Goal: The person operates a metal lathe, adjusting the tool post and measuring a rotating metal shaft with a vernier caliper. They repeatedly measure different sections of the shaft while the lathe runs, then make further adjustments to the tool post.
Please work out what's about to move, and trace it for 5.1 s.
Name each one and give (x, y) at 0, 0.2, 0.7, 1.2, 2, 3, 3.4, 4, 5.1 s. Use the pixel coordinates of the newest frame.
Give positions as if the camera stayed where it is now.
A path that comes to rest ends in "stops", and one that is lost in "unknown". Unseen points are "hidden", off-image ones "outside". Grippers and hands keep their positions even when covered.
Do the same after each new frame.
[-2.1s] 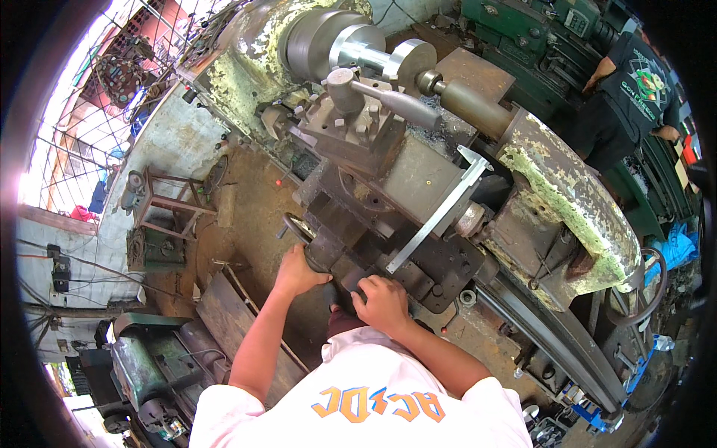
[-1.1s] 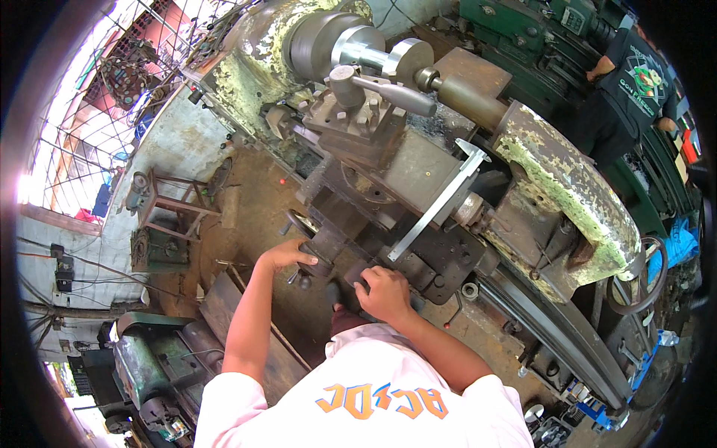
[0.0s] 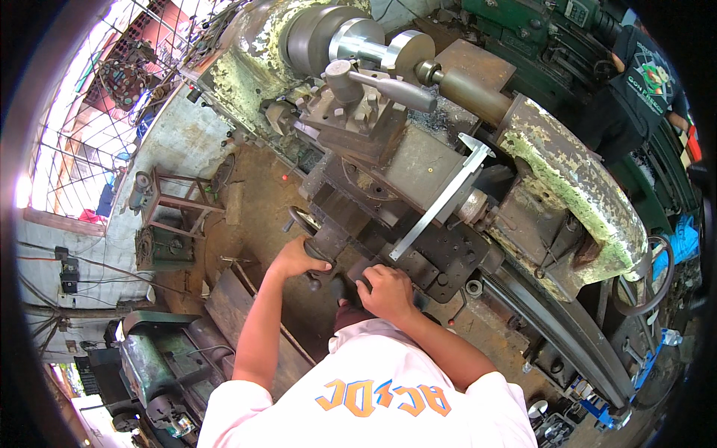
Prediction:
cross-slide handwheel with crank handle: (318, 256) (318, 257) (320, 257) (321, 257) (311, 255) (312, 253) (318, 256) (330, 247) (323, 253)

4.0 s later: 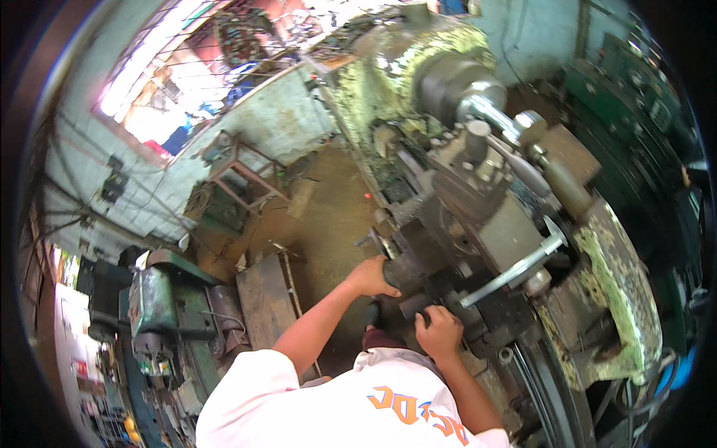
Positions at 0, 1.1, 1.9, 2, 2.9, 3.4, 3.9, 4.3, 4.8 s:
cross-slide handwheel with crank handle: (395, 276) (388, 278) (387, 278) (385, 278) (381, 279) (383, 279) stops

